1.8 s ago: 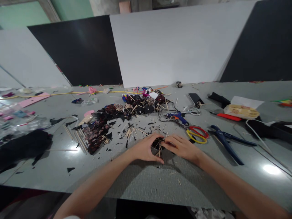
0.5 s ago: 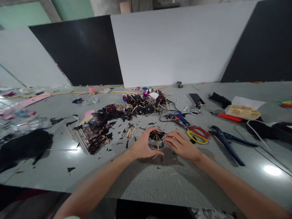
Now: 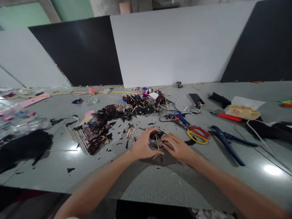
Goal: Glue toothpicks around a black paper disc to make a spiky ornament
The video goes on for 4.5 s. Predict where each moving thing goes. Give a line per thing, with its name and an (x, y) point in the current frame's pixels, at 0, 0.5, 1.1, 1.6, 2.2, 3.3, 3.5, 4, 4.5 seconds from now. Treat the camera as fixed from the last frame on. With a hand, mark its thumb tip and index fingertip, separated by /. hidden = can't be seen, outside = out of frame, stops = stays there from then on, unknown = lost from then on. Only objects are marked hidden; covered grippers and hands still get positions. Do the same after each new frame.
black paper disc with toothpick spokes: (156, 137) (158, 138) (157, 138) (159, 143) (161, 143) (161, 142) (161, 142) (161, 142) (159, 137)
left hand: (164, 156)/(157, 129) (165, 159)/(160, 131) (164, 154)/(159, 130) (164, 160)/(165, 137) (166, 162)/(167, 138) (164, 158)/(167, 138) (164, 158)/(167, 138) (165, 157)/(168, 138) (165, 153)/(160, 128)
right hand: (163, 144)/(161, 142) (163, 148)/(159, 145) (164, 146)/(159, 145) (172, 130)/(171, 130) (171, 130)/(170, 133) (170, 131)/(168, 134) (167, 135)/(167, 136) (169, 132)/(170, 137) (192, 116)/(193, 116)

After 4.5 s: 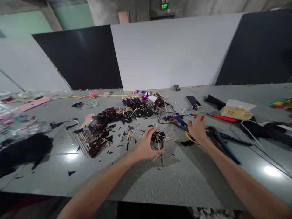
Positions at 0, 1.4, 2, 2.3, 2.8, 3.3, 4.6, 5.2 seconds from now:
black paper disc with toothpick spokes: (158, 137) (152, 130) stops
blue hot glue gun: (176, 120) (179, 114) (168, 124) (167, 125) (166, 126) (166, 126) (166, 126) (169, 123)
left hand: (164, 153)/(159, 129) (159, 143)/(148, 123) (159, 141)/(146, 122) stops
right hand: (189, 117)/(190, 118) (178, 121)/(180, 117) (169, 131)/(171, 127) (168, 132)/(170, 127) (168, 133)/(168, 127) (168, 132)/(168, 128) (168, 132)/(168, 128) (171, 129)/(172, 124)

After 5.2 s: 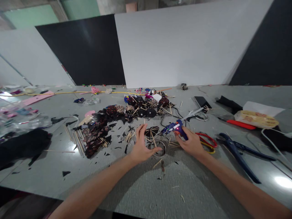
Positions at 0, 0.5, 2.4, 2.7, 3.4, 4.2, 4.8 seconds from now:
blue hot glue gun: (174, 128) (185, 122) (189, 124) stops
wooden toothpick: hidden hidden outside (215, 136) (164, 135) stops
left hand: (161, 148)/(146, 124) (163, 153)/(151, 126) (159, 145)/(147, 125) (159, 145)/(147, 125) (163, 153)/(153, 128) stops
right hand: (176, 133)/(177, 128) (180, 121)/(185, 117) outside/(286, 123) unknown

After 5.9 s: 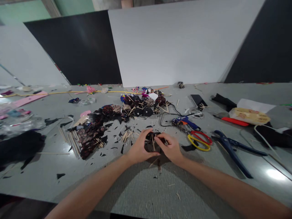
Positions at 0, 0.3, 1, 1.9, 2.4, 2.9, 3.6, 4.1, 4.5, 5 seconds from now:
left hand: (160, 155)/(153, 130) (160, 156)/(153, 130) (160, 157)/(153, 131) (160, 157)/(154, 131) (160, 161)/(155, 133) (151, 139)/(156, 136) (151, 139)/(155, 137) (151, 139)/(155, 138) (150, 140)/(155, 137) (158, 160)/(157, 136)

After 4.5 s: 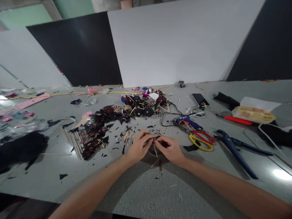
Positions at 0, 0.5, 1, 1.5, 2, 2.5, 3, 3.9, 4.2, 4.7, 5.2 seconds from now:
left hand: (152, 140)/(156, 138) (159, 161)/(158, 136) (161, 162)/(160, 135) (160, 158)/(159, 135) stops

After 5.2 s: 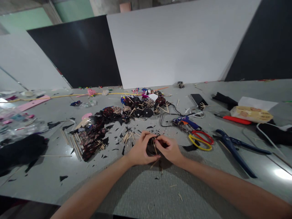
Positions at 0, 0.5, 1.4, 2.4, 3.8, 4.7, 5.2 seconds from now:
blue hot glue gun: (185, 121) (185, 121) (185, 121) (185, 121) (185, 121) (183, 120) (189, 114)
right hand: (155, 141)/(154, 143) (155, 141)/(154, 144) (155, 142)/(154, 143) (155, 142)/(155, 144) (164, 132)/(162, 135) (183, 123)/(189, 121) (187, 118)/(193, 114)

